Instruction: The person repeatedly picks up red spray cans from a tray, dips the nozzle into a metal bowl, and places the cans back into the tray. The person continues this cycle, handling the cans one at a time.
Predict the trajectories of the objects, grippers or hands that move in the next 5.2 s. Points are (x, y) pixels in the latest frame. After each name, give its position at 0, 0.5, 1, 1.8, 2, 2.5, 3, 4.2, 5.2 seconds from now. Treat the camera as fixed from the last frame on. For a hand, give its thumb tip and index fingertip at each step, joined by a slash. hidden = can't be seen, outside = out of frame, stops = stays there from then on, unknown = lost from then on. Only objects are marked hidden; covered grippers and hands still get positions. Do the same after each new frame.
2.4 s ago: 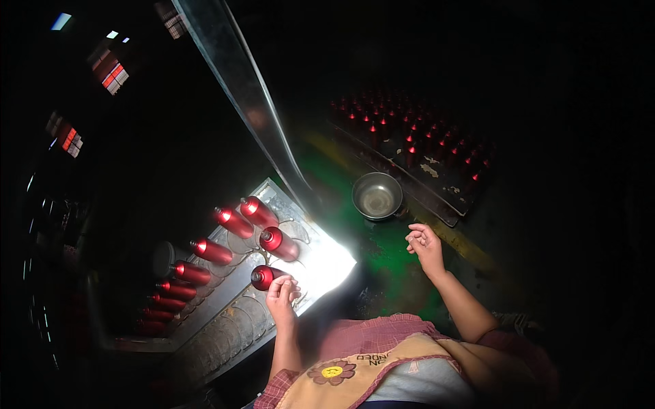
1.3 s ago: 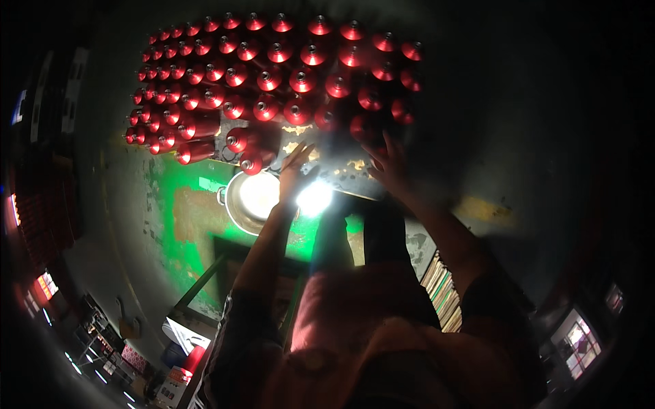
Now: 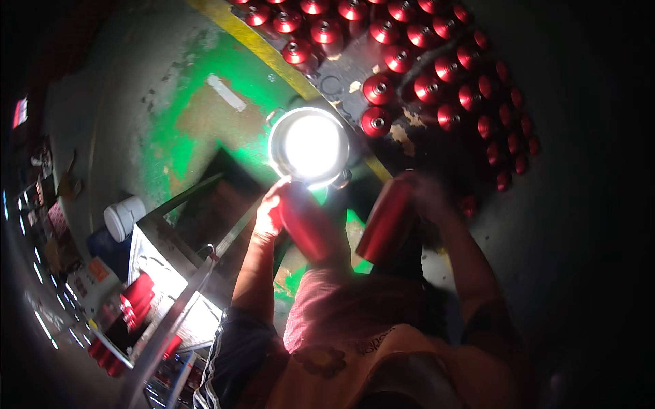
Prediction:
red metal can: (307, 223) (243, 183) (303, 181) (439, 189) (444, 152) stops
red metal can: (387, 220) (308, 209) (375, 192) (461, 201) hidden hidden hidden (461, 178) (472, 193)
red metal can: (376, 122) (376, 122) (376, 122) (376, 122) (376, 122) (371, 110) (307, 161) (275, 160) (411, 149)
red metal can: (450, 117) (450, 117) (450, 117) (450, 117) (450, 117) (443, 100) (424, 138) (366, 146) (435, 131)
left hand: (280, 196)/(292, 177) (260, 171)/(271, 169) (272, 157)/(291, 153) (410, 184)/(421, 173) (385, 150)/(393, 133) (380, 126)/(388, 114) (279, 152)/(278, 132) (268, 139)/(273, 134) (402, 121)/(412, 116)
right hand: (414, 195)/(401, 179) (298, 187)/(292, 176) (407, 171)/(396, 161) (450, 196)/(457, 181) (441, 141)/(450, 123) (429, 107)/(432, 88) (451, 142)/(454, 118) (389, 138)/(390, 123) (466, 182)/(471, 173)

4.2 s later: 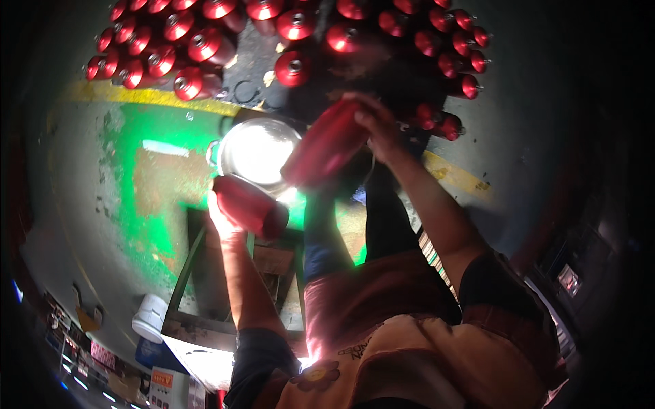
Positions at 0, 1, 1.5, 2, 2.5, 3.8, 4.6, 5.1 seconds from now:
red metal can: (425, 116) (425, 116) (453, 111) (468, 232) (445, 332) (300, 385) (272, 367) (272, 367)
red metal can: (447, 126) (459, 124) (467, 179) (468, 243) (465, 326) outside (231, 395) outside
red metal can: (249, 207) (375, 115) (367, 123) (371, 216) (394, 346) outside (217, 366) (217, 366)
red metal can: (327, 143) (387, 79) stops
left hand: (229, 191)/(230, 182) (350, 92)/(357, 81) (374, 133)/(376, 117) (375, 253)/(382, 243) (407, 370)/(404, 368) outside (260, 406)/(253, 405) (269, 391)/(262, 392)
right hand: (348, 123)/(339, 106) (446, 115)/(447, 105) (422, 124)/(421, 108) (453, 235)/(452, 221) (455, 315)/(451, 314) (314, 407)/(301, 404) (216, 400)/(211, 398) outside

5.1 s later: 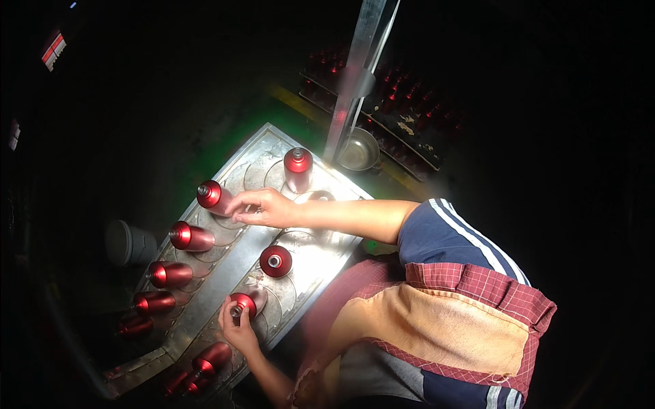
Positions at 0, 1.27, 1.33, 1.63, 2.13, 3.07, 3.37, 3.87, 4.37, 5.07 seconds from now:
red metal can: (421, 106) (421, 106) (421, 106) (422, 107) (420, 108) (369, 123) (399, 104) (414, 102) stops
red metal can: hidden (458, 104) (458, 104) (456, 110) (457, 114) (403, 110) (426, 110) (433, 115) stops
red metal can: hidden hidden hidden (386, 98) (386, 98) (386, 98) (386, 98) (386, 98) (393, 91) (344, 136)
red metal can: hidden hidden hidden hidden (446, 102) (446, 102) (446, 102) (446, 102) (456, 99) (391, 123)
left hand: (246, 308)/(236, 301) (430, 110)/(429, 105) (431, 109)/(432, 99) (428, 113)/(431, 106) (425, 110)/(424, 103) (358, 110)/(361, 112) (405, 108)/(406, 102) (411, 93)/(412, 86) (407, 81)/(407, 73) (349, 117)/(358, 116)
right hand: (239, 220)/(229, 211) (461, 132)/(461, 128) (459, 126)/(462, 118) (448, 120)/(450, 111) (459, 124)/(456, 116) (406, 108)/(399, 107) (425, 118)/(421, 111) (443, 111)/(444, 103) (458, 106)/(458, 97) (386, 115)/(375, 121)

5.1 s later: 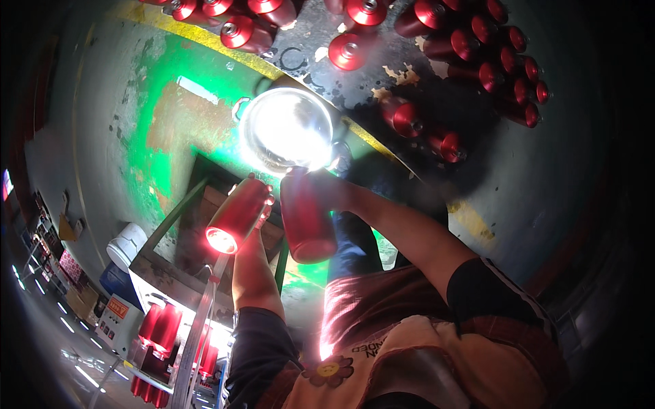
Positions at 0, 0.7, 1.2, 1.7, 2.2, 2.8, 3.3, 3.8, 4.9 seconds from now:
red metal can: (446, 145) (446, 145) (446, 145) (446, 145) (446, 145) (446, 145) (446, 145) (446, 145) (390, 342)
red metal can: (237, 215) (344, 100) (367, 97) stops
red metal can: (308, 215) (461, 81) (453, 87) stops
red metal can: (347, 51) (347, 51) (344, 51) (291, 83) (245, 213) (273, 215) (404, 160) hidden (329, 359)
red metal can: (487, 76) (487, 76) (487, 74) (526, 112) (315, 215) (357, 212) (475, 166) (473, 161) (403, 350)
left hand: (234, 187)/(253, 174) (364, 111)/(367, 94) (354, 81)/(356, 57) (280, 102)/(271, 79) (238, 188)/(254, 177) (256, 190)/(270, 181) (412, 174)/(421, 162) (423, 162)/(431, 152) (328, 362)/(326, 355)
right hand: (307, 178)/(288, 181) (451, 102)/(450, 88) (473, 93)/(482, 73) (524, 130)/(532, 112) (315, 174)/(298, 177) (377, 191)/(368, 176) (459, 174)/(466, 163) (460, 155)/(465, 147) (398, 340)/(399, 336)

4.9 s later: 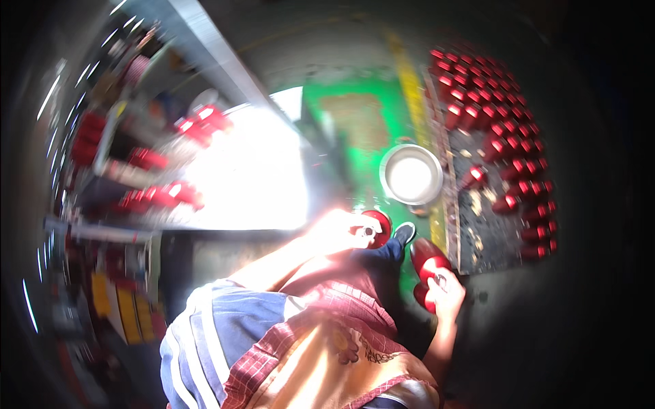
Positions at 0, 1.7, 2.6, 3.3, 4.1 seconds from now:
red metal can: (430, 261) (165, 109) (149, 137) hidden hidden
red metal can: (374, 229) (124, 177) hidden hidden hidden
red metal can: (426, 297) (169, 113) (162, 129) hidden hidden
left hand: (363, 238)/(368, 230) (107, 160)/(109, 160) (150, 179)/(156, 167) (182, 198)/(182, 188) (489, 171)/(490, 163)
right hand: (429, 277)/(435, 267) (181, 108)/(184, 103) (214, 143)/(222, 130) (403, 292)/(411, 281) (508, 252)/(514, 249)

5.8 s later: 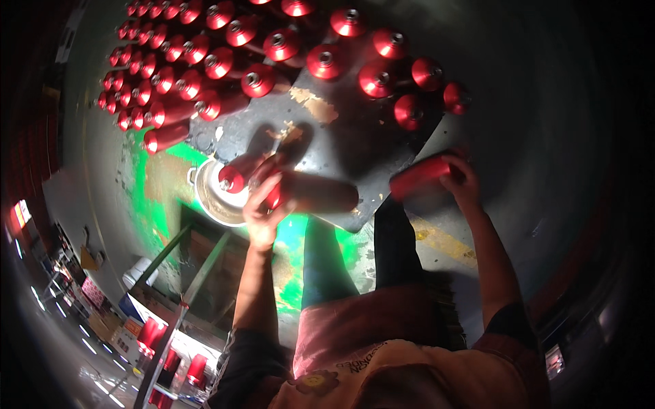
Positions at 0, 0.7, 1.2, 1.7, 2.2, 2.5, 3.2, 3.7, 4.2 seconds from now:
red metal can: (312, 192) (193, 266) (288, 237) (321, 193) (322, 197) stops
red metal can: (422, 177) (224, 280) (347, 198) (368, 173) (370, 180) stops
red metal can: (378, 79) (378, 79) (378, 79) (378, 79) (374, 73) (302, 150) (186, 268) (234, 172) (318, 126)
red metal can: (410, 110) (410, 110) (410, 110) (410, 110) (409, 105) (437, 145) (201, 285) (335, 138) (395, 133)
left hand: (291, 205)/(279, 177) (193, 250)/(193, 239) (274, 238)/(269, 222) (335, 206)/(337, 195) (389, 93)/(396, 79) (294, 173)/(279, 143) (187, 255)/(190, 241) (214, 176)/(200, 154) (329, 137)/(334, 120)
right hand: (439, 181)/(442, 159) (218, 250)/(210, 251) (353, 205)/(348, 191) (382, 182)/(377, 167) (397, 125)/(392, 113) (439, 166)/(439, 145) (198, 245)/(190, 250) (348, 156)/(336, 139) (392, 150)/(387, 133)

